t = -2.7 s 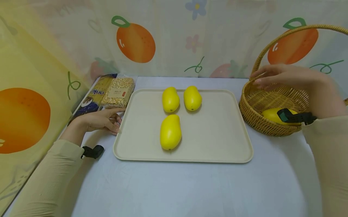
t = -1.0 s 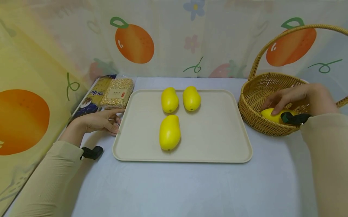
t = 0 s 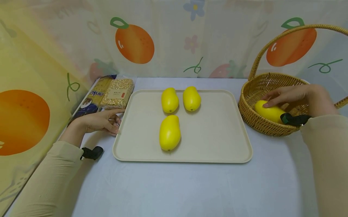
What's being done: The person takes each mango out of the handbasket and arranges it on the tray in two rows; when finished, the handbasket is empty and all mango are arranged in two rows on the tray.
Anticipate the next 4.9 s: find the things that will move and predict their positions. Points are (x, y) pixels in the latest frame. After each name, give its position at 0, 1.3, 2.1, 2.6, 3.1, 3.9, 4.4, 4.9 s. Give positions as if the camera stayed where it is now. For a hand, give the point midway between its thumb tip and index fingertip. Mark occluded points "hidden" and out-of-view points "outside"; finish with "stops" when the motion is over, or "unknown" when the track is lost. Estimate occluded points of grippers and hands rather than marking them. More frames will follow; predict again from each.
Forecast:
yellow mango: (271, 112) (269, 104) (241, 96) (224, 111) (213, 115) (206, 124) (202, 127) (200, 132)
right hand: (259, 103) (259, 96) (231, 88) (213, 103) (204, 112) (201, 119) (196, 120) (193, 123)

